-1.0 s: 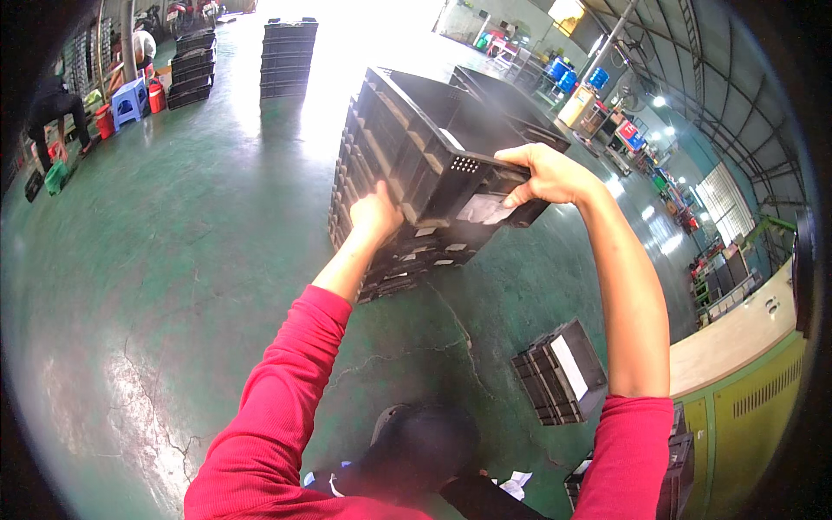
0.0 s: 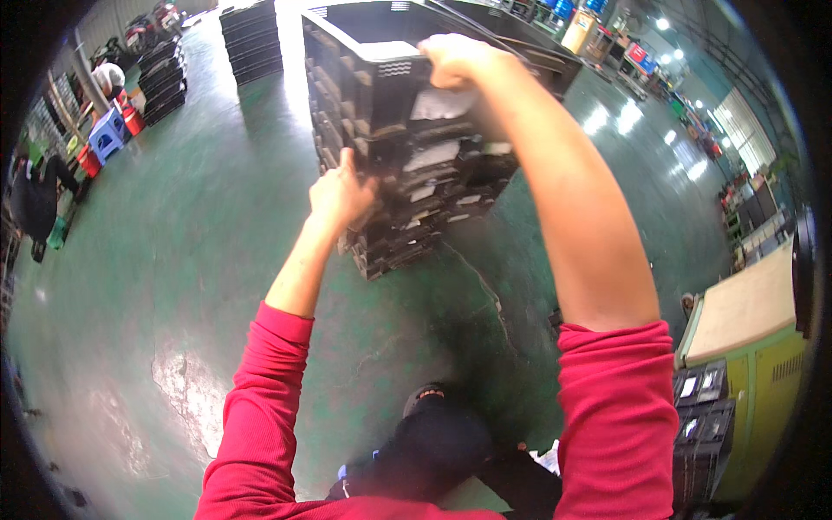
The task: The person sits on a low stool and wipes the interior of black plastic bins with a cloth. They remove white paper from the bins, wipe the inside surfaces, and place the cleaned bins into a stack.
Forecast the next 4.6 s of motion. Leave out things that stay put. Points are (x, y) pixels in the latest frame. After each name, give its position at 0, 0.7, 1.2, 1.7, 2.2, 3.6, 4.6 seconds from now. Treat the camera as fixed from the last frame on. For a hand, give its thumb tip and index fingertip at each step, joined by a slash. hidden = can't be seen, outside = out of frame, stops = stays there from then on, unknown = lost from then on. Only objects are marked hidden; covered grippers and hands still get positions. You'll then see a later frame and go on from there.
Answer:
black plastic bin: (397, 81) (417, 89) stops
black plastic bin: hidden (610, 324) (566, 365) (508, 393) (498, 397) (510, 388) (541, 435)
gray-brown cloth: hidden (390, 346) (434, 361) (425, 370) (423, 375) (427, 379) hidden
white paper sheet: hidden (608, 318) (551, 368) (506, 387) (488, 393) (594, 332) (594, 332)
left hand: (372, 179)/(344, 153) (382, 312)/(382, 326) (434, 334)/(431, 350) (427, 347)/(423, 362) (424, 357)/(421, 370) (423, 352)/(425, 365) (354, 419)/(344, 421)
right hand: (443, 68)/(422, 54) (606, 334)/(604, 333) (547, 408)/(546, 397) (481, 417)/(486, 408) (511, 382)/(518, 373) (504, 435)/(509, 431) (553, 480)/(546, 471)

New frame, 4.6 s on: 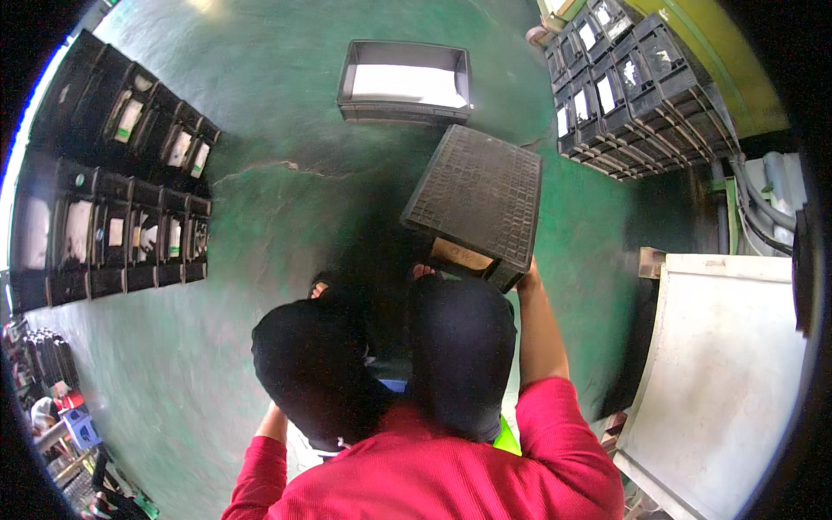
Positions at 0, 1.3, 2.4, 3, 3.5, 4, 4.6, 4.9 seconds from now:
black plastic bin: (474, 204) (446, 147) (349, 201) (349, 201) (376, 192) stops
gray-brown cloth: hidden (249, 346) (175, 172) (338, 155) (353, 179) (389, 169) (416, 187) (377, 236)
left hand: (292, 375)/(294, 381) (255, 328)/(252, 334) (152, 130)/(166, 127) (270, 133)/(280, 133) (311, 190)/(292, 182) stops
right hand: (532, 234)/(518, 230) (535, 167)/(534, 170) (357, 172)/(356, 163) (385, 120)/(384, 120) (344, 198)/(343, 187) (369, 179)/(370, 169) (431, 182)/(429, 184) (389, 239)/(381, 235)

